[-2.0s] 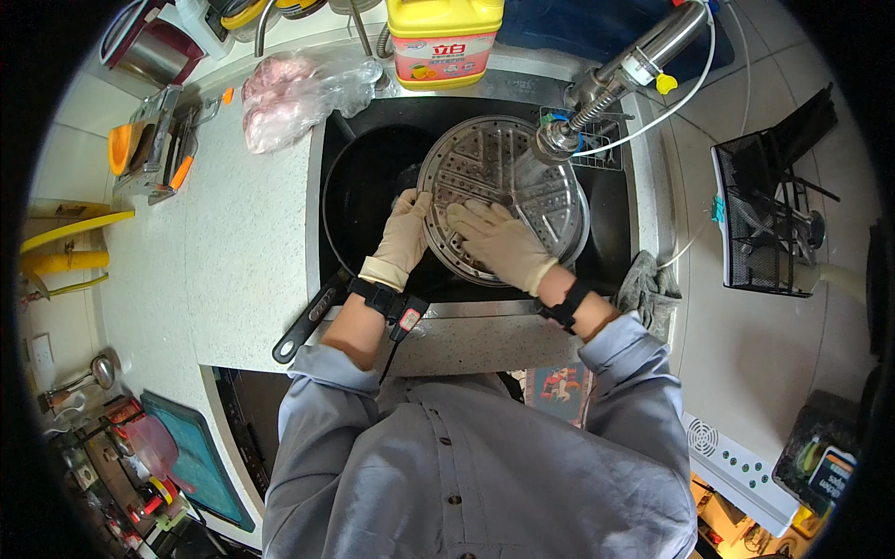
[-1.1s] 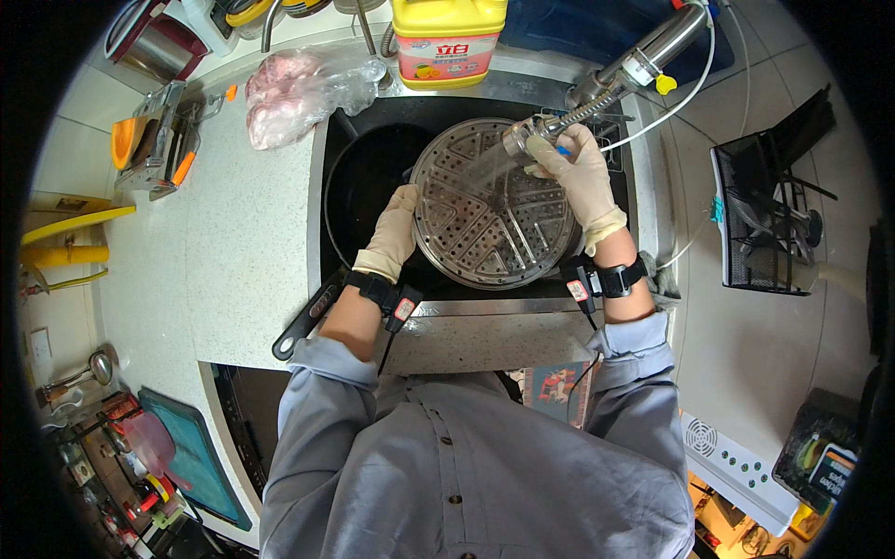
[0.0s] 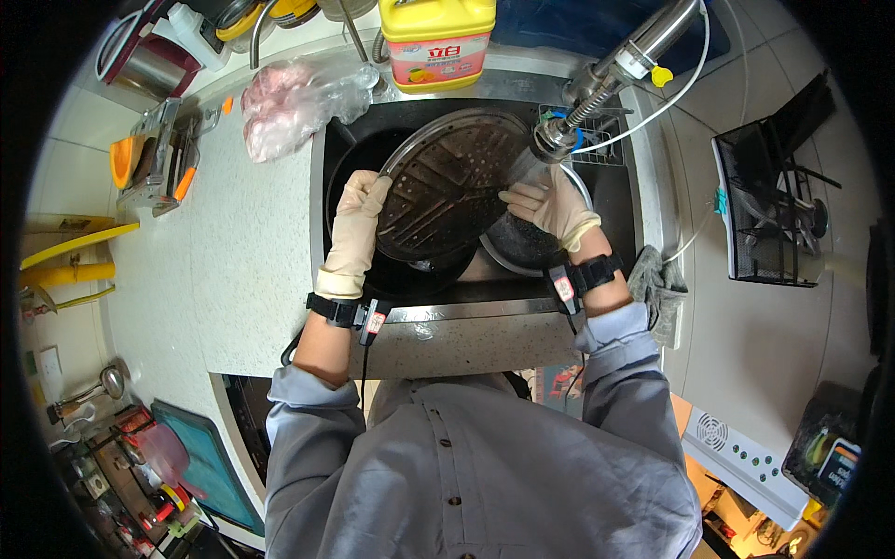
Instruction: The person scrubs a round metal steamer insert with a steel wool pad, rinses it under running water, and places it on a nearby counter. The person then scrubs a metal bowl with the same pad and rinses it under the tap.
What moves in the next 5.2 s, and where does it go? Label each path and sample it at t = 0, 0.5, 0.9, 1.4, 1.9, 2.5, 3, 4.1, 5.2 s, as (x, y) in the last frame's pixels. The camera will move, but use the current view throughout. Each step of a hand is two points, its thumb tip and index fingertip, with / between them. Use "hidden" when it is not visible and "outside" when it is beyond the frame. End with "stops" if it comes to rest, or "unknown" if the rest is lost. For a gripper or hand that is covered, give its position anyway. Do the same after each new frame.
round perforated metal steamer insert: (454, 184) (476, 223) (487, 198) (492, 184) (497, 200) (475, 175) (455, 170) (469, 213) (452, 193)
flexible chrome faucet spray head: (552, 138) (552, 138) (552, 138) (552, 138) (526, 121) (553, 142) (554, 142) (552, 138) (532, 129)
left hand: (386, 180)/(383, 183) (411, 255)/(412, 242) (419, 227)/(411, 195) (414, 193)/(418, 180) (415, 186)/(427, 181) (395, 191)/(398, 179) (371, 183)/(388, 185) (395, 210)/(404, 193) (374, 182)/(385, 181)
right hand: (554, 152)/(534, 171) (536, 211)/(525, 198) (554, 190)/(553, 158) (549, 180)/(568, 136) (533, 120)/(534, 100) (548, 137)/(549, 125) (556, 141)/(559, 125) (544, 201)/(555, 152) (537, 134)/(545, 108)

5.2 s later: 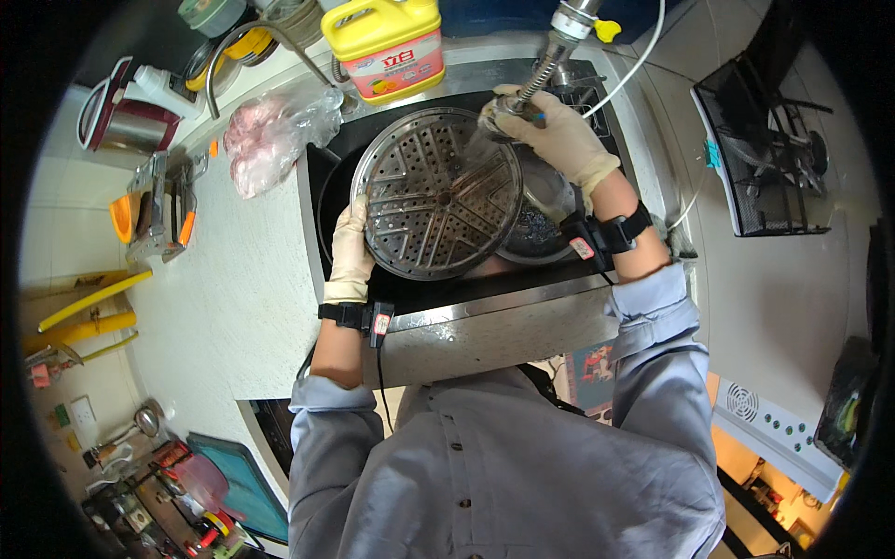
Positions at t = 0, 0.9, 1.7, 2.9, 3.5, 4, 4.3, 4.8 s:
round perforated metal steamer insert: (439, 194) (450, 191) (410, 192) (434, 262) (413, 258) (362, 196) (345, 194) (356, 201)
grey cleaning cloth: (680, 243) (680, 243) (680, 243) (680, 243) (680, 243) (655, 242) (665, 237) (622, 239)
flexible chrome faucet spray head: (501, 116) (474, 121) (520, 121) stops
left hand: (360, 197)/(372, 195) (370, 182)/(388, 180) (315, 214)/(335, 204) (380, 295)/(395, 264) (325, 283)/(354, 266) (310, 256)/(307, 247) (299, 253)/(297, 240) (306, 255)/(305, 240)
right hand: (505, 120)/(509, 93) (471, 123)/(472, 114) (568, 74)/(575, 49) (504, 253)/(495, 243) (472, 280)/(476, 241) (647, 263)/(650, 246) (667, 249)/(674, 239) (656, 229)/(637, 205)

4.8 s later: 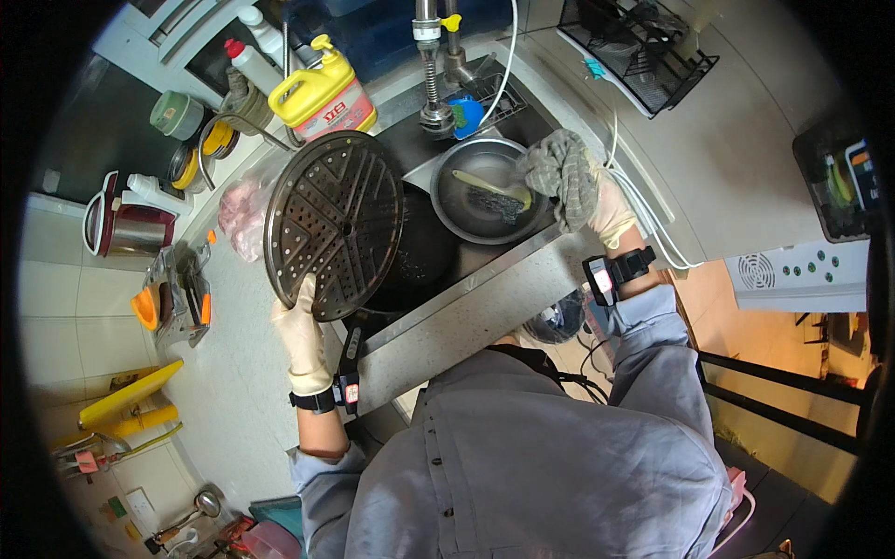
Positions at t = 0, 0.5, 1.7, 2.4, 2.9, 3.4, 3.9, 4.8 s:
round perforated metal steamer insert: (336, 225) (338, 229) (347, 239) (346, 245) (345, 249) stops
grey cleaning cloth: (561, 175) (514, 184) (497, 79) (455, 181) (450, 178) (451, 181) (457, 174) (457, 171)
left hand: (308, 278)/(305, 269) (313, 277)/(310, 268) (319, 284)/(314, 278) (319, 291)/(312, 284) (320, 295)/(315, 289) stops
right hand: (588, 154)/(562, 142) (519, 153)/(499, 154) (483, 80)/(497, 59) (458, 179)/(449, 159) (450, 149)/(443, 154) (460, 174)/(448, 162) (457, 145)/(444, 150) (460, 169)/(447, 157)

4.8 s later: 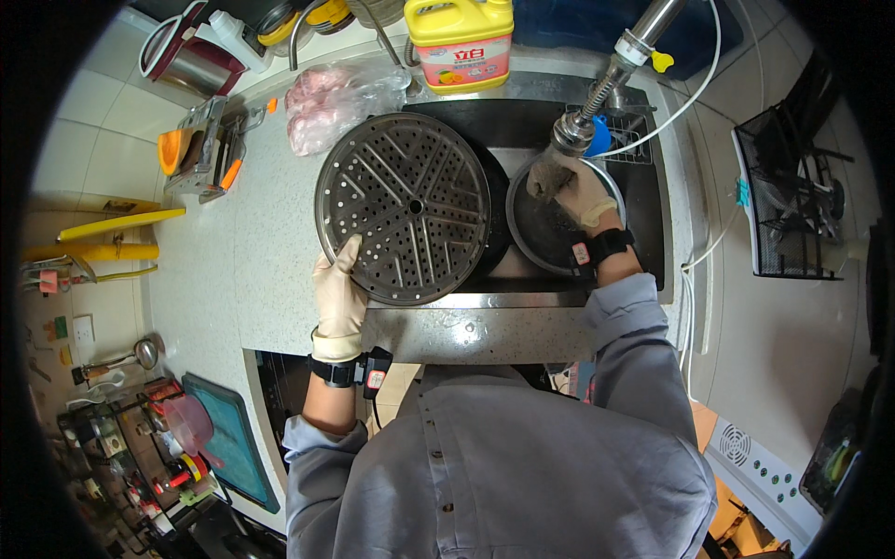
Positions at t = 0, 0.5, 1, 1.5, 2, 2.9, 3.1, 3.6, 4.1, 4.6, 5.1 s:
grey cleaning cloth: (550, 179) (560, 167) (554, 178) (559, 180) (562, 181) (561, 180) (562, 181) (559, 185) (565, 184) (623, 128) (546, 270)
right hand: (553, 177)/(547, 158) (582, 148)/(559, 143) (551, 166)/(548, 154) (553, 180)/(550, 162) (557, 182)/(556, 159) (561, 159)/(556, 150) (562, 159)/(557, 156) (563, 153)/(551, 147) (573, 141)/(564, 142) (629, 95)/(620, 97) (532, 247)/(534, 249)

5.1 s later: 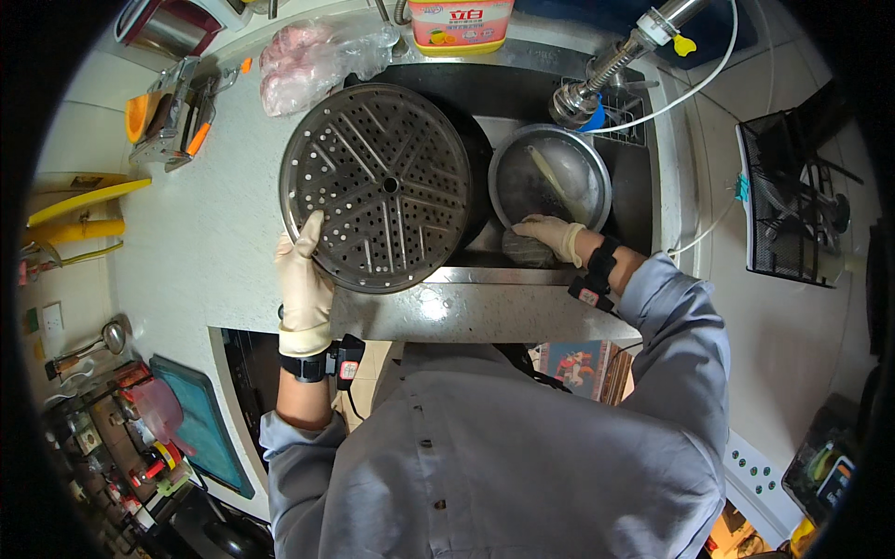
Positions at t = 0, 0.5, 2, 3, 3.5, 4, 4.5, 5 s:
grey cleaning cloth: (527, 247) (503, 250) hidden hidden (544, 227) (509, 151) (336, 133) (353, 65)
left hand: (314, 221)/(315, 209) (312, 229)/(317, 217) (315, 240)/(319, 221) (311, 230)/(313, 216) (304, 226)/(302, 201) (308, 234)/(303, 179) (325, 254)/(315, 188) (323, 273)/(309, 198)
right hand: (514, 223)/(514, 225) (489, 258)/(502, 248) (502, 256)/(510, 247) (496, 258)/(511, 259) (526, 226)/(532, 214) (518, 155)/(521, 128) (349, 169)/(330, 127) (354, 116)/(355, 64)

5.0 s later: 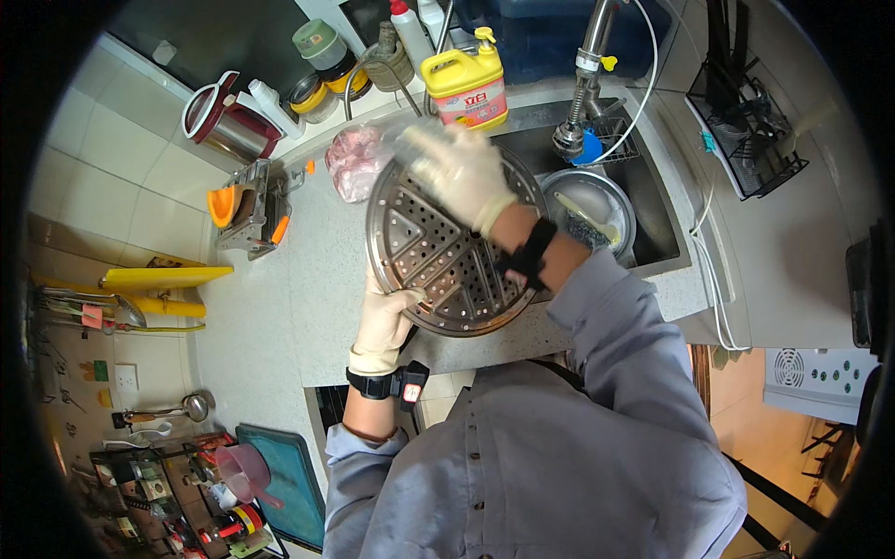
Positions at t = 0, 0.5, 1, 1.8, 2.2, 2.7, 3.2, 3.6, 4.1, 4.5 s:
round perforated metal steamer insert: (456, 235) (447, 207) (450, 202) (434, 193) (420, 182) (442, 185) stops
grey cleaning cloth: (411, 144) (400, 266) (389, 226) (422, 282) (485, 219) (443, 270) (453, 259) (454, 261) (457, 259) (466, 262)
left hand: (414, 298)/(397, 243) (372, 249)/(391, 230) (362, 239)/(397, 218) (345, 249)/(385, 224) (330, 247)/(368, 212) (343, 243)/(385, 212) (342, 242)/(378, 210) (343, 243)/(383, 209) (335, 244)/(382, 208) (346, 240)/(388, 208)
right hand: (420, 178)/(412, 143) (420, 281)/(398, 248) (409, 247)/(397, 223) (443, 308)/(413, 293) (487, 257)/(468, 230) (459, 290)/(438, 265) (459, 282)/(448, 252) (463, 292)/(445, 263) (463, 290)/(446, 258) (472, 286)/(458, 258)

